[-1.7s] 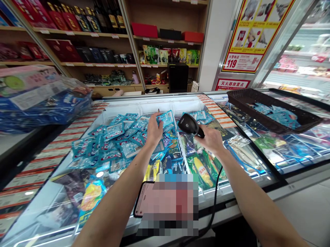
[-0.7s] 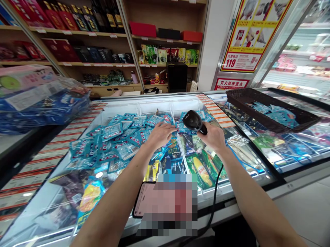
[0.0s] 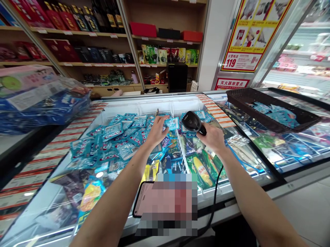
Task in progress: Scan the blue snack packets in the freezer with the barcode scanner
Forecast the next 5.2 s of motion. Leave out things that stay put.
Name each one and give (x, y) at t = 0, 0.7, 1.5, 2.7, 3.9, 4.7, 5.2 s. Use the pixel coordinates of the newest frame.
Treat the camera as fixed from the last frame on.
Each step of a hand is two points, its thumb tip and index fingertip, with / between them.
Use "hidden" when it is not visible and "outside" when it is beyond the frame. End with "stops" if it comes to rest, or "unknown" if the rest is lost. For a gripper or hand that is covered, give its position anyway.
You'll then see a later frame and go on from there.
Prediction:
black barcode scanner: (192, 122) (186, 128) (186, 128) (198, 120) (196, 121) (190, 126) (187, 129)
blue snack packet: (171, 124) (168, 121) (168, 121) (161, 119) hidden hidden hidden
blue snack packet: hidden hidden hidden (188, 129) (183, 128) (167, 119) (168, 121)
left hand: (169, 127)/(170, 117) (164, 123)/(163, 117) (164, 123)/(164, 117) (165, 127)/(170, 123) (181, 135)/(181, 126) (166, 120)/(161, 116) (165, 121)/(162, 119)
right hand: (199, 132)/(200, 125) (194, 137)/(193, 130) (194, 137)/(193, 129) (204, 130)/(205, 126) (202, 131)/(204, 126) (198, 136)/(197, 129) (195, 139)/(193, 130)

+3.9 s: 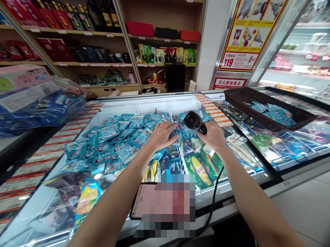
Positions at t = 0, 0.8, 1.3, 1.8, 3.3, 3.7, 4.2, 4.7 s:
black barcode scanner: (194, 121) (188, 126) (184, 129) (185, 129) (197, 119) (196, 120) (195, 121) (188, 125)
blue snack packet: (180, 128) (165, 119) (166, 121) hidden hidden hidden hidden hidden
blue snack packet: hidden hidden hidden hidden (184, 128) (181, 131) (180, 129) (171, 120)
left hand: (178, 136)/(179, 126) (163, 120)/(158, 117) (163, 121)/(160, 120) unknown
right hand: (199, 131)/(201, 126) (195, 136)/(195, 129) (193, 139)/(191, 130) (193, 138)/(192, 130) (201, 129)/(204, 124) (202, 129)/(203, 125) (200, 131)/(202, 126) (196, 135)/(196, 128)

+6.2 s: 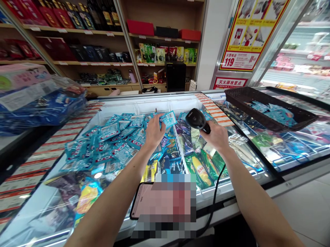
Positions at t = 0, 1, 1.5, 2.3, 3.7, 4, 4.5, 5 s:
black barcode scanner: (197, 119) (210, 125) (208, 126) (210, 123) (205, 123) stops
left hand: (164, 123)/(164, 115) (169, 128)/(168, 125) (176, 124)/(177, 123) (187, 117)/(186, 110) (190, 121)/(184, 112) (189, 122)/(187, 113) stops
right hand: (202, 130)/(204, 124) (215, 133)/(218, 130) (215, 134)/(216, 131) (216, 131)/(217, 128) (212, 131)/(212, 125) stops

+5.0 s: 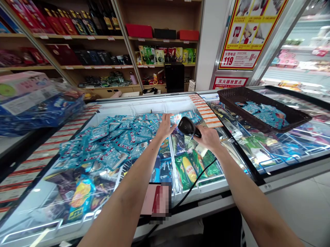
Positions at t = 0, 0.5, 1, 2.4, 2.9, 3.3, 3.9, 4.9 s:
black barcode scanner: (188, 127) (189, 126) (194, 123) (197, 122) (190, 127) stops
blue snack packet: (176, 119) (176, 119) (149, 119) hidden hidden hidden hidden hidden
blue snack packet: hidden hidden hidden (182, 117) (173, 119) stops
left hand: (176, 125)/(174, 116) (176, 124)/(173, 115) (159, 126)/(158, 119) (182, 120)/(179, 113) (169, 122)/(168, 115) (171, 123)/(169, 116) stops
right hand: (194, 135)/(196, 128) (196, 134)/(197, 127) (200, 132)/(202, 127) (202, 131)/(205, 128) (197, 136)/(197, 129) stops

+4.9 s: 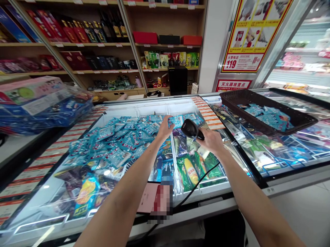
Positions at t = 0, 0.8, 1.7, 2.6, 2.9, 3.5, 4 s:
black barcode scanner: (191, 129) (191, 130) (193, 127) (202, 121) (202, 122) (199, 123) (191, 129)
blue snack packet: hidden hidden (187, 118) (187, 116) (184, 120) (186, 130) (171, 139)
left hand: (175, 124)/(172, 117) (161, 138)/(170, 132) (159, 129)/(162, 128) (192, 124)/(194, 118) (187, 125)/(189, 122) (186, 134)/(189, 129) (169, 138)/(172, 130)
right hand: (198, 137)/(199, 130) (198, 139)/(199, 132) (200, 136)/(201, 130) (205, 129)/(209, 127) (205, 130)/(209, 128) (203, 131)/(207, 129) (197, 137)/(199, 133)

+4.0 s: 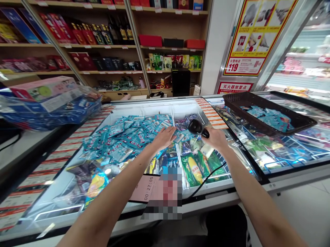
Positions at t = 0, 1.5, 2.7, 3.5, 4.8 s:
black barcode scanner: (197, 128) (180, 136) (190, 128) (192, 127) (185, 133)
blue snack packet: (179, 136) (163, 133) (154, 129) hidden hidden
blue snack packet: hidden hidden (182, 137) (181, 136) (165, 128)
left hand: (177, 136)/(179, 128) (163, 132)/(165, 128) (160, 136)/(166, 136) (170, 141)/(180, 139) (162, 130)/(160, 125)
right hand: (203, 135)/(204, 132) (188, 143)/(187, 136) (196, 138)/(198, 132) (197, 136)/(199, 131) (192, 141)/(192, 133)

